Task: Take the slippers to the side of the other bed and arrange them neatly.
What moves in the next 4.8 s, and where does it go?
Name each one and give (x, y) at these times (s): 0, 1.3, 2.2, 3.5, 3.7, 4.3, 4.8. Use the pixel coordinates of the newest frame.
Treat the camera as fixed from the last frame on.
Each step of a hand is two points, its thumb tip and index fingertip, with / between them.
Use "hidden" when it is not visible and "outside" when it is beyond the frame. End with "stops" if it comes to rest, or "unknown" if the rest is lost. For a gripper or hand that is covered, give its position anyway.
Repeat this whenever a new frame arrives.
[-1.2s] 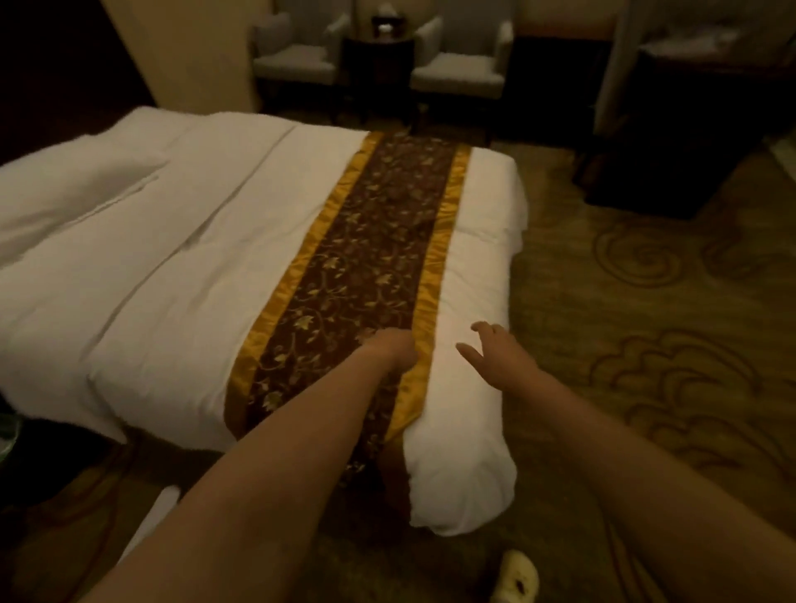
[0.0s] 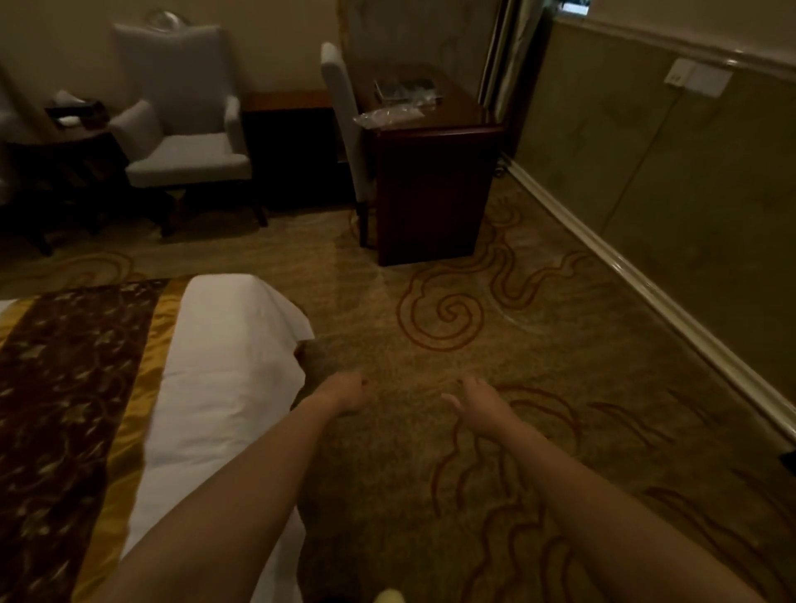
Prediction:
left hand: (372, 390)/(364, 384) (310, 205)/(307, 213) (240, 166)/(236, 176) (64, 202)/(64, 215) (46, 225)/(47, 238) (72, 266)/(78, 274) (114, 335)/(122, 343)
right hand: (444, 398)/(462, 388) (343, 191)/(347, 191) (253, 152)/(250, 155) (52, 178)/(45, 184) (22, 203)/(13, 212) (43, 268)/(35, 279) (102, 337)/(102, 345)

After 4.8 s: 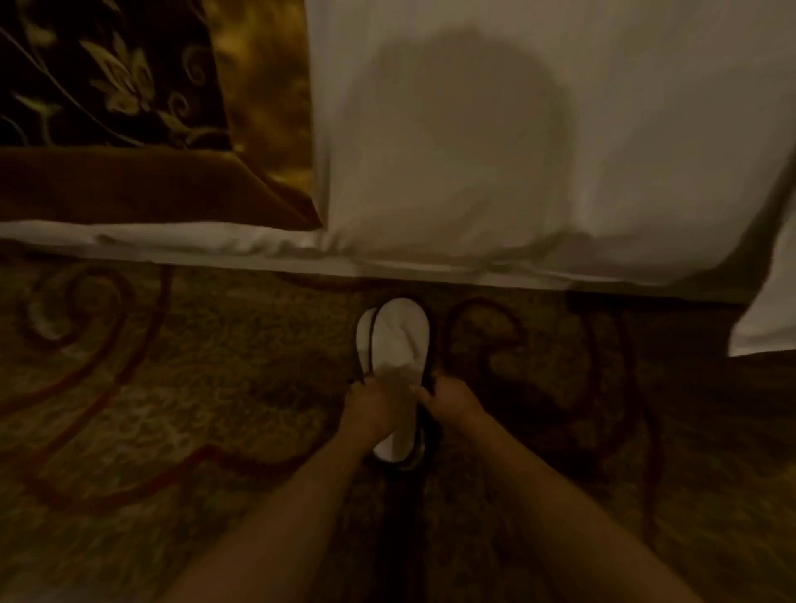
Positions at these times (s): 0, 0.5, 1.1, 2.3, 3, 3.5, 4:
white slipper with dark trim: (400, 373) (415, 382) (470, 389) (470, 385) (453, 373) (442, 362) (474, 399)
white slipper with dark trim: (377, 370) (394, 393) (401, 401) (375, 401) (376, 406) (376, 406) (376, 397)
left hand: (387, 397)/(374, 379) (384, 383)/(378, 386) (374, 383)/(382, 387) (372, 387)/(359, 361) (387, 349)/(384, 341) (394, 361)/(391, 351) (397, 399)/(387, 374)
right hand: (411, 385)/(423, 384) (420, 398)/(439, 386) (477, 381)/(493, 367) (396, 391)/(414, 367) (446, 409)/(475, 343) (469, 358)/(500, 327) (489, 397)/(510, 387)

